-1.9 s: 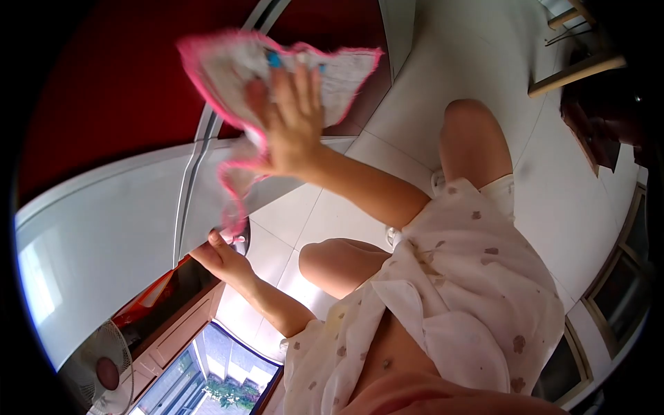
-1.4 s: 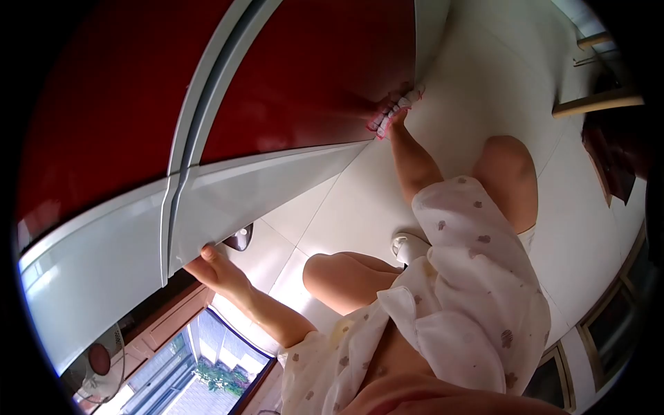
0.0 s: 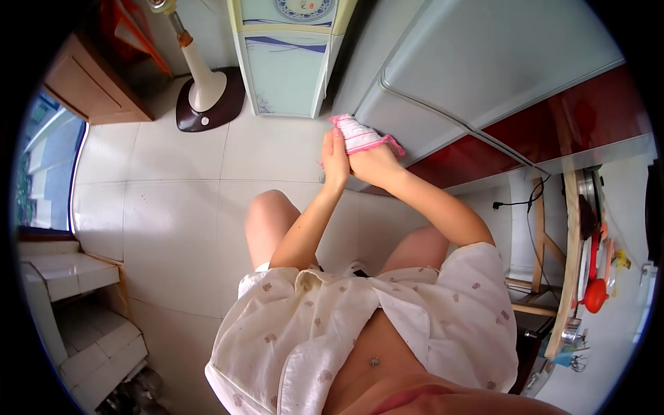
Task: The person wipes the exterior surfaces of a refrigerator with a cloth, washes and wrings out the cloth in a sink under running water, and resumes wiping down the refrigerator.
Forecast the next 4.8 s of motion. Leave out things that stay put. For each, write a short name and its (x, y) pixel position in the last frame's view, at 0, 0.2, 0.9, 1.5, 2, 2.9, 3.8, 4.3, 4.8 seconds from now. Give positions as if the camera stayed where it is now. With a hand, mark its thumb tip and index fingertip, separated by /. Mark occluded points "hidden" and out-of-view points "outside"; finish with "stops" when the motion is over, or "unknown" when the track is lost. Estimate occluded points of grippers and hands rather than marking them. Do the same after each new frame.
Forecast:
white cloth with pink trim: (359, 136) (367, 135) (329, 173) (356, 143) (371, 181) (367, 141) (377, 149) (355, 114) (368, 137)
red and silver lower refrigerator door: (425, 150) (425, 150) (425, 150) (425, 150) (425, 150) (425, 150) (425, 150) (434, 165) (443, 170)
left hand: (335, 130)/(340, 126) (371, 124)/(352, 107) (321, 163)/(325, 161) (392, 134)/(359, 121) (402, 184)/(405, 189) (380, 149)/(402, 142) (401, 160)/(401, 147) (390, 130)/(378, 103) (385, 143)/(352, 104)
right hand: (350, 149)/(348, 139) (385, 156)/(382, 147) (440, 117)/(425, 97) (476, 158)/(477, 155) (466, 183)/(460, 180) (484, 166)/(491, 155) (482, 261)/(469, 253) (592, 228)/(588, 218) (499, 172)/(508, 161)

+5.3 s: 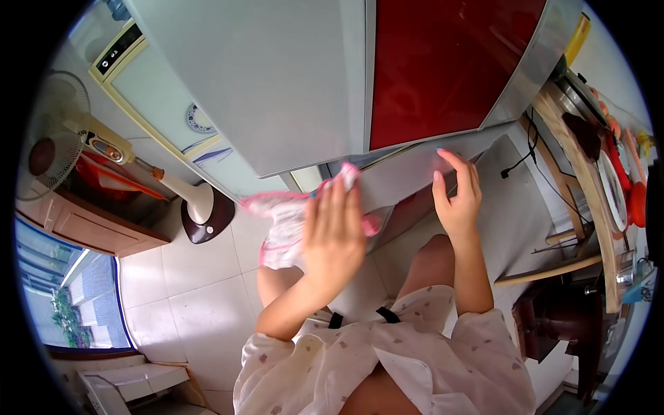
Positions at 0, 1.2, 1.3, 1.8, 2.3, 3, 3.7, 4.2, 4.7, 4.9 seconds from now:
white cloth with pink trim: (296, 220) (482, 141) (481, 143) (462, 168) (499, 135) (461, 152) (444, 164) (342, 202) (333, 203) (313, 212)
red and silver lower refrigerator door: (392, 202) (424, 222) (425, 222) (415, 228) (433, 218) (375, 223) (362, 222) (370, 207) (384, 208) (384, 208)
left hand: (358, 213)/(348, 189) (353, 308)/(346, 269) (352, 307)/(344, 268) (352, 304)/(341, 264) (362, 310)/(351, 270) (327, 292)/(294, 250) (315, 278)/(291, 266) (294, 245)/(286, 239) (340, 235)/(323, 197) (365, 217)/(345, 175)
right hand: (442, 171)/(446, 151) (488, 145)/(477, 139) (492, 146)/(483, 139) (461, 209)/(448, 189) (505, 154)/(491, 149) (460, 162)/(443, 149) (447, 166)/(431, 145) (276, 236)/(272, 209) (330, 292)/(319, 285) (414, 204)/(403, 195)

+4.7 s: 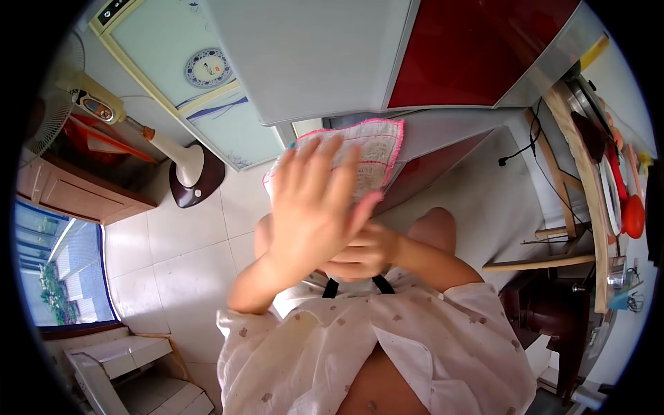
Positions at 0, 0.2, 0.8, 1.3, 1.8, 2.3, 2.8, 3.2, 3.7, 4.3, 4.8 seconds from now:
white cloth with pink trim: (353, 156) (323, 168) (317, 201) (365, 169) (316, 165) (301, 156) (297, 160) (269, 148) (119, 337) (59, 333) (48, 321)
red and silver lower refrigerator door: (410, 161) (410, 161) (386, 168) (388, 153) (367, 157) (367, 157) (367, 157) (367, 157) (367, 157) hidden hidden
left hand: (356, 191)/(343, 147) (378, 178)/(363, 131) (340, 203)/(324, 186) (368, 169)/(389, 148) (314, 165)/(323, 145) (278, 135)/(280, 132) (279, 140)/(280, 143) (274, 163)/(274, 156) unknown
right hand: (335, 257)/(323, 248) (434, 167)/(424, 157) (460, 132)/(455, 125) (471, 156)/(465, 150) (466, 158)/(459, 152) (395, 128)/(410, 100) (379, 135)/(398, 105) (331, 186)/(331, 155) (96, 295)/(104, 289) (50, 323)/(54, 319) unknown

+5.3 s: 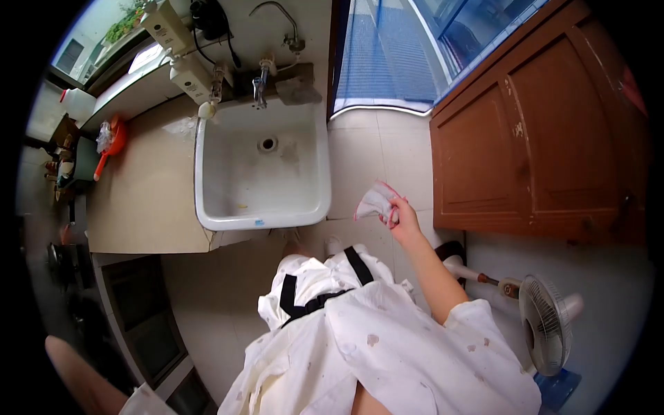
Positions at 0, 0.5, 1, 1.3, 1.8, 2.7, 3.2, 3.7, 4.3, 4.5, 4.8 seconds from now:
white cloth with pink trim: (378, 203) (335, 169) (278, 154) (280, 139) (265, 122) (271, 116) (276, 123) (264, 130) (290, 109) (282, 123) (268, 122)
right hand: (390, 198)/(388, 196) (344, 164)/(342, 163) (291, 144)/(291, 146) (282, 129)/(284, 128) (272, 117)/(271, 115) (279, 88)/(278, 78) (282, 117)/(284, 117) (257, 118)/(264, 119) (294, 95)/(294, 94) (288, 99)/(289, 99) (289, 108)/(286, 112)

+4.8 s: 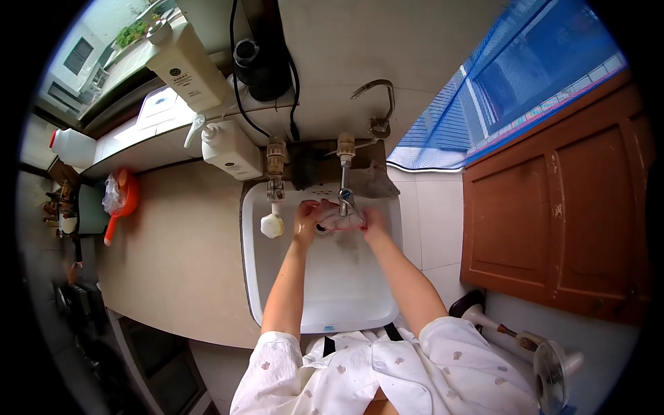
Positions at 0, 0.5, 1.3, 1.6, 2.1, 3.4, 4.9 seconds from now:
white cloth with pink trim: (335, 218) (338, 216) (352, 220) stops
left hand: (321, 207)/(322, 206) (341, 212)/(333, 205) (344, 203)/(344, 208) (342, 198)/(347, 204) (335, 209)/(336, 208) (335, 212)/(332, 216) (332, 209)/(334, 211)
right hand: (359, 203)/(354, 205) (344, 207)/(339, 215) (343, 206)/(338, 214) (348, 202)/(340, 218) (358, 208)/(350, 210) (365, 211)/(365, 211) (364, 207)/(355, 207)

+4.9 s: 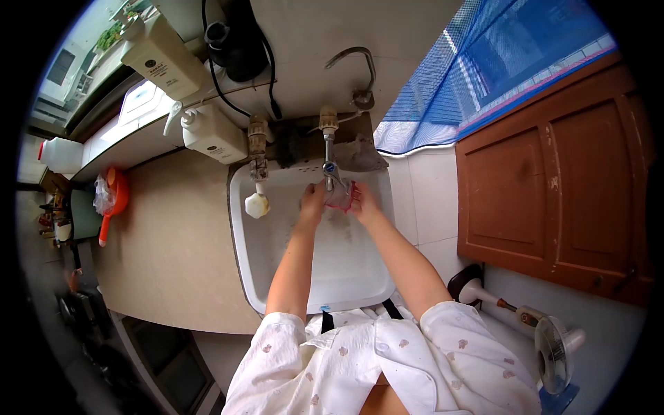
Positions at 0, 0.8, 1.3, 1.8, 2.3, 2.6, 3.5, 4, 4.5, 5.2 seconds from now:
white cloth with pink trim: (339, 197) (341, 204) (343, 208) (334, 198) (334, 197) (342, 188) (318, 198) (338, 193) (338, 201) (331, 220)
left hand: (320, 185)/(322, 187) (323, 180)/(328, 182) (338, 178)/(340, 183) (321, 183)/(324, 176) (335, 196)/(331, 183) (336, 194)/(326, 189) (313, 191)/(306, 187) (321, 182)/(324, 179) (324, 182)/(327, 186) (339, 213)/(339, 214)
right hand: (353, 181)/(343, 183) (329, 185)/(331, 194) (338, 189)/(337, 196) (341, 196)/(339, 201) (342, 186)/(338, 176) (352, 186)/(352, 180) (325, 190)/(325, 182) (346, 188)/(343, 177) (348, 187)/(339, 192) (343, 200)/(324, 217)

